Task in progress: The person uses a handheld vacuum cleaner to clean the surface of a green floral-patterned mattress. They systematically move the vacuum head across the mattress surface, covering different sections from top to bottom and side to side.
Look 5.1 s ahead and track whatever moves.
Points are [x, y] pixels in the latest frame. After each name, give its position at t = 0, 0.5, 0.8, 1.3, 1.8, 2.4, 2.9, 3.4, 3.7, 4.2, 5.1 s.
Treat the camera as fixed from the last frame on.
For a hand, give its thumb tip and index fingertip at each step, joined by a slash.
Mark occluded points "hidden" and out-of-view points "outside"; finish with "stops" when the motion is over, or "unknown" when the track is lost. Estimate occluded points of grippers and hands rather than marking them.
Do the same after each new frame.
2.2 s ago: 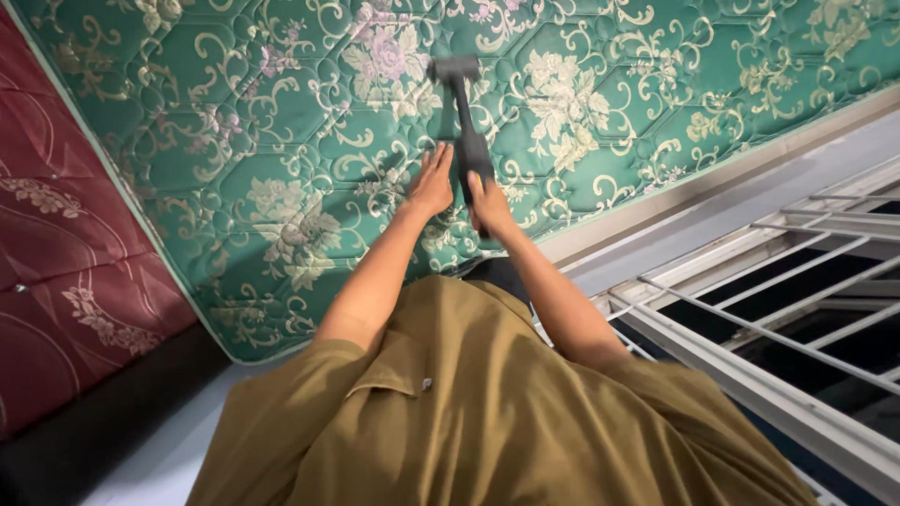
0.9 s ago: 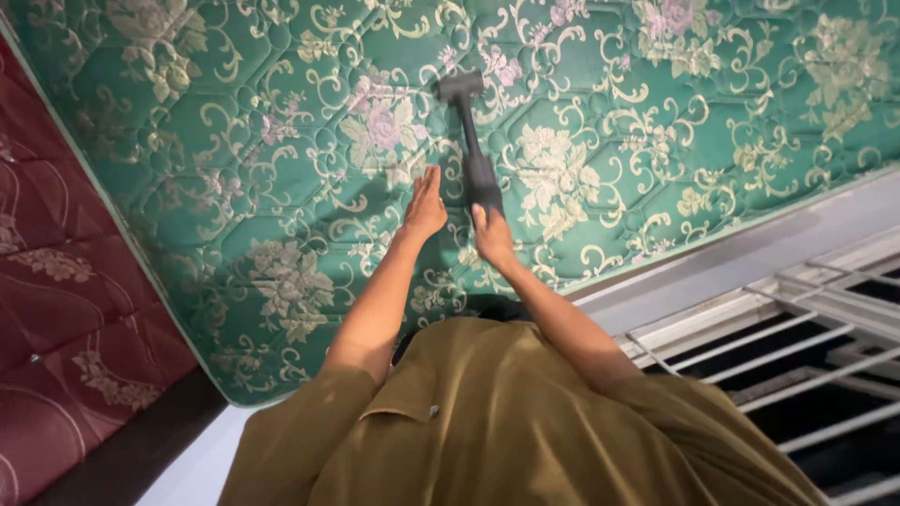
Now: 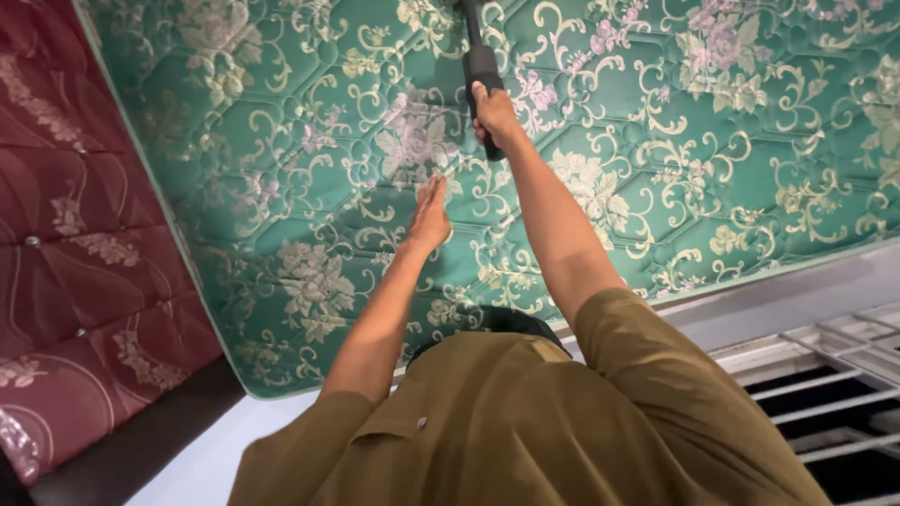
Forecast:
black handheld vacuum cleaner: [480, 59] [495, 215] [482, 171] [488, 287] [492, 319] [517, 297] [528, 272] [556, 220] [553, 269] [553, 314] [600, 255]
left hand: [442, 216]/[442, 179] [448, 242]/[451, 209] [450, 263]/[456, 232] [432, 307]/[446, 278] [428, 311]/[449, 283] [460, 274]/[478, 249] [477, 261]/[493, 235] [488, 254]/[507, 228] [497, 273]/[519, 249] [505, 288]/[533, 269] [523, 284]/[548, 259]
right hand: [479, 93]/[481, 119] [507, 250]/[519, 257] [482, 203]/[489, 219] [484, 309]/[479, 322] [483, 339]/[478, 348] [505, 319]/[501, 332] [512, 299]/[506, 311] [539, 248]/[532, 262] [541, 293]/[535, 304] [536, 334]/[524, 344] [583, 278]/[571, 289]

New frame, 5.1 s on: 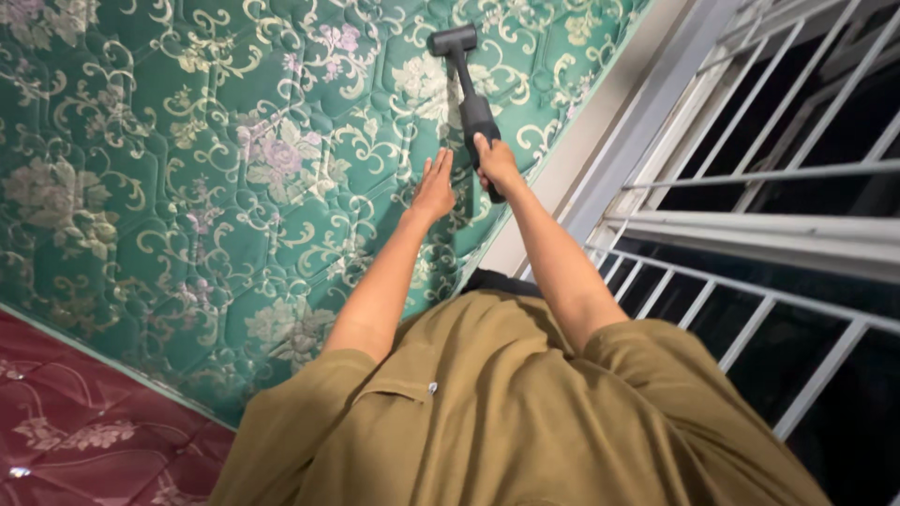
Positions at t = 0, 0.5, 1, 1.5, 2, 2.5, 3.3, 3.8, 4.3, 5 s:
black handheld vacuum cleaner: [475, 108] [477, 111] [498, 137] [481, 104] [477, 93] [470, 88] [440, 113] [410, 160] [449, 241] [480, 233]
left hand: [445, 188]/[447, 151] [441, 168]/[443, 132] [450, 173]/[452, 140] [448, 161]/[459, 120] [457, 151]/[470, 113] [459, 147]/[467, 106] [431, 174]/[434, 141] [415, 205]/[416, 179] [445, 269]/[450, 247] [462, 259]/[473, 241]
right hand: [478, 137]/[481, 157] [479, 140]/[482, 164] [497, 172]/[498, 189] [482, 135]/[480, 157] [480, 124]/[480, 148] [474, 119]/[472, 144] [442, 150]/[446, 170] [419, 190]/[421, 213] [446, 273]/[442, 292] [476, 261]/[466, 278]

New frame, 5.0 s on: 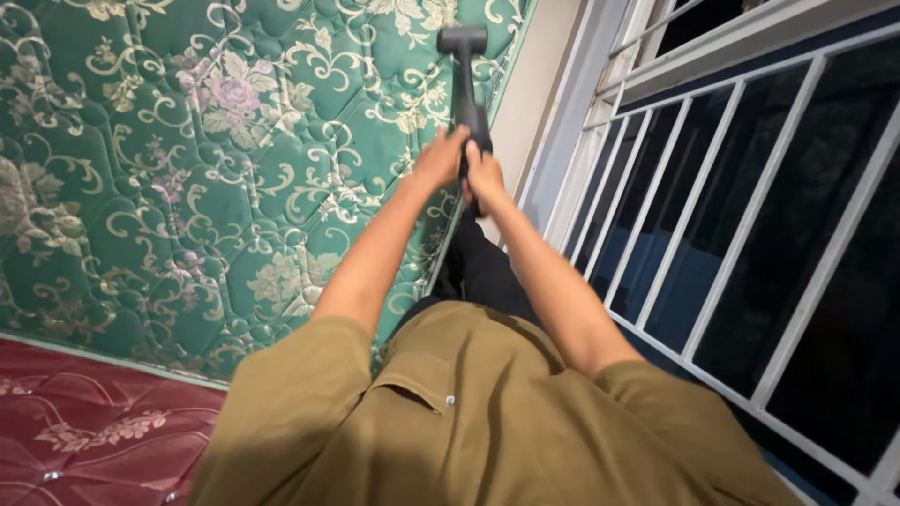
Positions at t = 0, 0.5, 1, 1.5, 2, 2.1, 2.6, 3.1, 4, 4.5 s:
black handheld vacuum cleaner: [470, 115] [489, 149] [496, 166] [511, 108] [538, 28] [545, 6] outside [482, 6] [445, 108] [443, 57]
left hand: [457, 155]/[464, 132] [461, 206]/[482, 168] [460, 213]/[484, 182] [470, 152]/[501, 125] [502, 92]/[526, 51] [507, 72]/[531, 33] [511, 14]/outside [455, 83]/[471, 33] [436, 164]/[442, 121] [428, 124]/[435, 79]
right hand: [472, 143]/[467, 169] [491, 184]/[483, 207] [495, 200]/[487, 220] [510, 137]/[503, 158] [541, 53]/[531, 80] [547, 33]/[538, 61] outside [488, 29]/[483, 65] [449, 132]/[449, 164] [444, 86]/[442, 118]

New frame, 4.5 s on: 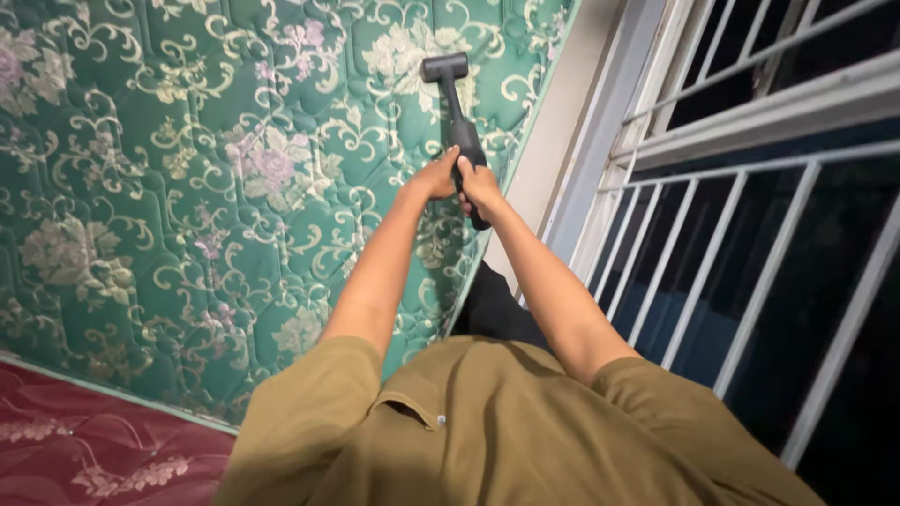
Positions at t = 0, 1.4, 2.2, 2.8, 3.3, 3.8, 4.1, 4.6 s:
black handheld vacuum cleaner: [464, 135] [493, 116] [506, 228] [521, 215] [514, 180] [473, 212] [457, 231] [422, 198]
left hand: [450, 191]/[457, 151] [471, 177]/[483, 134] [475, 275]/[498, 236] [491, 257]/[513, 219] [489, 235]/[501, 191] [461, 266]/[468, 220] [448, 287]/[456, 241] [429, 250]/[425, 207]
right hand: [464, 162]/[462, 189] [495, 144]/[492, 172] [507, 258]/[499, 284] [526, 240]/[520, 265] [516, 210]/[511, 235] [479, 242]/[483, 267] [468, 264]/[473, 288] [433, 231]/[440, 251]

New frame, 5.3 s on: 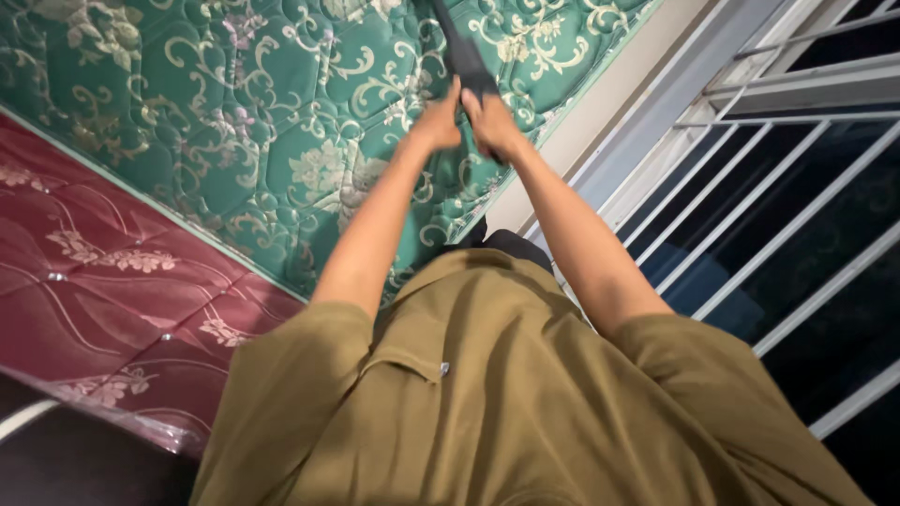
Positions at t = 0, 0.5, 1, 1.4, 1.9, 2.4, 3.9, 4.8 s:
black handheld vacuum cleaner: [463, 56] [451, 37] [459, 79] [442, 81] [421, 63] [434, 30] [405, 50] [345, 56]
left hand: [451, 132]/[454, 76] [451, 120]/[443, 61] [451, 153]/[454, 99] [437, 146]/[436, 96] [439, 128]/[428, 85] [443, 111]/[435, 57] [441, 124]/[414, 69] [393, 116]/[360, 71]
right hand: [467, 90]/[473, 118] [457, 75]/[460, 103] [463, 114]/[466, 141] [452, 114]/[460, 136] [437, 96]/[447, 128] [448, 60]/[456, 89] [422, 58]/[436, 75] [368, 74]/[394, 101]

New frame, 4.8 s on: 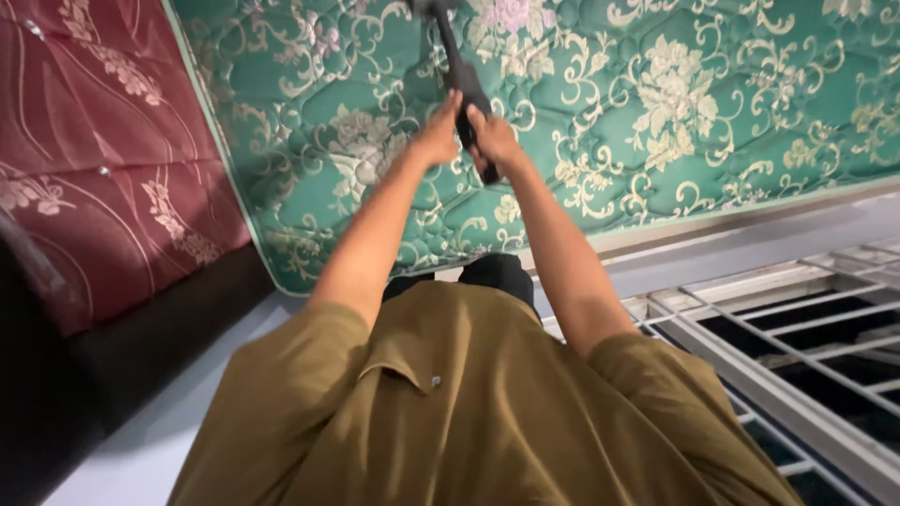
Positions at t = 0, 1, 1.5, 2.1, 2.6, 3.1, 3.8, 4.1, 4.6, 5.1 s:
black handheld vacuum cleaner: [461, 79] [426, 213] [381, 178] [305, 145] [242, 131] [205, 125] [187, 17] [238, 118] [203, 76] [196, 49]
left hand: [454, 145]/[458, 94] [416, 260]/[424, 215] [383, 231]/[382, 186] [319, 211]/[312, 164] [278, 196]/[257, 151] [218, 154]/[186, 121] [188, 124]/[162, 96] [182, 128]/[154, 98] [189, 128]/[163, 101] [185, 104]/[155, 70]
right hand: [472, 111]/[472, 143] [435, 240]/[440, 268] [388, 211]/[401, 233] [315, 185]/[329, 204] [256, 165]/[278, 187] [218, 148]/[234, 173] [207, 60]/[235, 83] [253, 150]/[274, 163] [215, 116]/[233, 116] [210, 87]/[239, 115]

